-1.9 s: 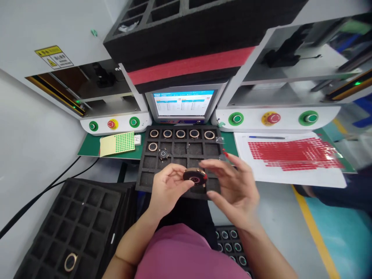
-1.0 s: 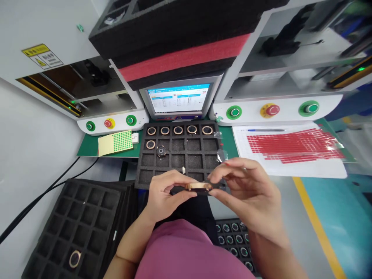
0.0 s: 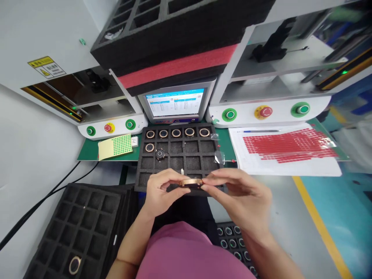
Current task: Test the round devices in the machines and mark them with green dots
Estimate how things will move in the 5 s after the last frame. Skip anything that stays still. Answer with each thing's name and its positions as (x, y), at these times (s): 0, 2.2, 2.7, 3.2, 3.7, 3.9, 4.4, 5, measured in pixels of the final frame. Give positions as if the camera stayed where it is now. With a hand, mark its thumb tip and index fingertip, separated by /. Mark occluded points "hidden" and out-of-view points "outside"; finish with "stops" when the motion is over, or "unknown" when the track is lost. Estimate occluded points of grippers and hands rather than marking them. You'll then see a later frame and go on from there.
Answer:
round rose-gold smartwatch: (192, 182) (185, 156) stops
round rose-gold smartwatch: (75, 265) (81, 272) (82, 272) (77, 252) (181, 191) (187, 191) (189, 191) (176, 179)
clear protective film: hidden hidden hidden hidden (180, 191) (186, 191) (192, 188) (221, 172)
left hand: (192, 190)/(191, 182) (75, 271)/(72, 276) (79, 272)/(72, 273) (72, 250)/(76, 244) (172, 179)/(192, 186) (196, 198)/(198, 184) (194, 193)/(198, 178) (174, 170)/(184, 169)

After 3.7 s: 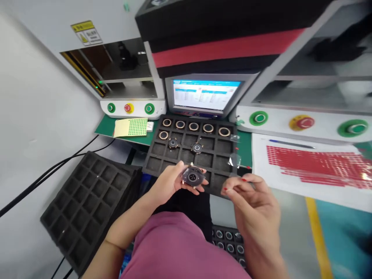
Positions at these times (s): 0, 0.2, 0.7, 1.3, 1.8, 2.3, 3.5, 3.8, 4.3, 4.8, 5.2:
round rose-gold smartwatch: (192, 177) (201, 178) (204, 177) (189, 165) (174, 163) (185, 162) (199, 174) (203, 170) (208, 170) stops
clear protective film: (192, 176) (199, 177) (204, 177) (239, 169) (235, 127) (233, 135) stops
left hand: (189, 162)/(205, 174) (211, 184)/(214, 174) (208, 180)/(214, 169) (190, 155)/(198, 158) (176, 152)/(182, 153) (190, 162)/(194, 158) (207, 178)/(214, 171) (206, 180)/(215, 156) (204, 172)/(216, 161) (204, 174)/(217, 160) (202, 176)/(217, 160)
right hand: (226, 187)/(241, 181) (225, 187)/(251, 178) (215, 179)/(241, 173) (246, 164)/(276, 155) (247, 119)/(255, 119) (256, 137)/(279, 135) (208, 186)/(235, 168) (211, 181)/(232, 165) (208, 182)/(232, 165) (207, 182)/(231, 165) (205, 180)/(228, 165)

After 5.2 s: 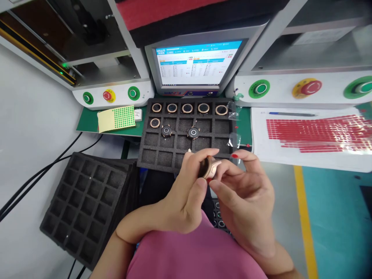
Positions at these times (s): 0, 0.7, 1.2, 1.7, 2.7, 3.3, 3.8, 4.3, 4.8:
round rose-gold smartwatch: (210, 169) (213, 170) (213, 173) (219, 176) (202, 179) (202, 183) (202, 185) (203, 182) (206, 180)
black foam grid tray: (84, 206) (84, 206) (84, 206) (84, 206) (84, 206) (69, 219) (83, 247) (121, 240) (121, 206)
left hand: (204, 176)/(220, 152) (203, 161)/(227, 165) (214, 180)/(226, 178) (214, 184)/(221, 177) (196, 188)/(203, 170) (124, 200)/(118, 196) (148, 212)/(144, 208) (146, 202)/(146, 198) (117, 177)/(119, 173)
right hand: (208, 180)/(236, 158) (205, 177)/(251, 158) (210, 174)/(237, 151) (220, 177)/(243, 166) (200, 180)/(216, 170) unknown

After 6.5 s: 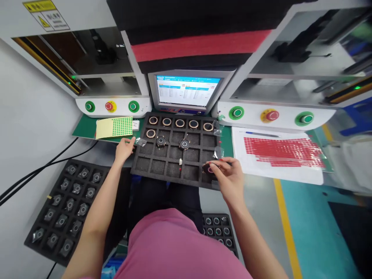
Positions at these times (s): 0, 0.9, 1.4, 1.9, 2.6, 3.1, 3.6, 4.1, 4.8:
round rose-gold smartwatch: (210, 169) (210, 161) (209, 161) (194, 175) (191, 187) (180, 193) (94, 193) (95, 190) (96, 186)
left hand: (135, 138)/(132, 143) (99, 177)/(99, 179) (100, 182)/(100, 185) (162, 178)/(164, 172) (191, 191)/(190, 188) (181, 196)/(183, 194) (104, 182)/(105, 182) (108, 176)/(106, 175) (156, 146)/(160, 146)
right hand: (210, 164)/(220, 161) (209, 154)/(219, 150) (207, 156)/(218, 151) (197, 171)/(207, 164) (194, 185)/(207, 175) (185, 189)/(194, 174) (221, 165)/(225, 170) (213, 171)/(214, 171) (203, 152)/(206, 143)

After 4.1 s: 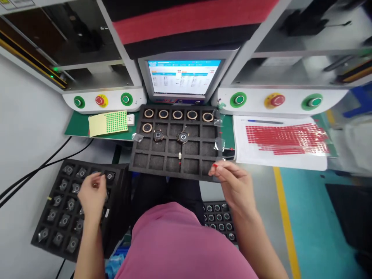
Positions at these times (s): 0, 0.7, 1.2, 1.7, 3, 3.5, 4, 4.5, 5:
clear protective film: (137, 137) (137, 137) (137, 137) (142, 134) (159, 133) stops
left hand: (104, 177)/(102, 175) (152, 142)/(156, 142) (127, 135)/(128, 135) (137, 133)/(139, 132) (156, 132)/(155, 134) (156, 133)/(156, 135) (157, 133)/(156, 135) (156, 132)/(150, 133) (150, 132)/(147, 131)
right hand: (214, 167)/(214, 167) (202, 145)/(205, 136) (223, 148)/(229, 139) (225, 150)/(232, 141) (225, 157)/(232, 148) (225, 158)/(232, 148) (225, 158)/(232, 148) (226, 147)/(235, 138) (220, 137)/(232, 130)

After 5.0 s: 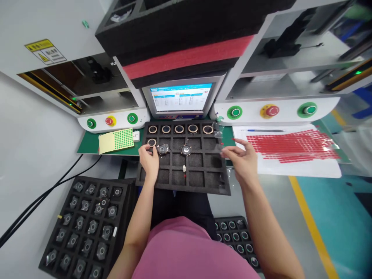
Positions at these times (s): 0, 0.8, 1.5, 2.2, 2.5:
round rose-gold smartwatch: (186, 150) (186, 150) (186, 150) (185, 146) (180, 141)
clear protective film: (220, 150) (186, 151) (186, 150) hidden hidden
left hand: (155, 147)/(152, 146) (184, 148)/(183, 145) (180, 142)/(181, 137) (160, 143)/(162, 139) (164, 141)/(166, 140)
right hand: (221, 149)/(232, 142) (189, 148)/(200, 143) (193, 150)/(201, 142) (188, 151)/(183, 143) (184, 141)/(183, 131)

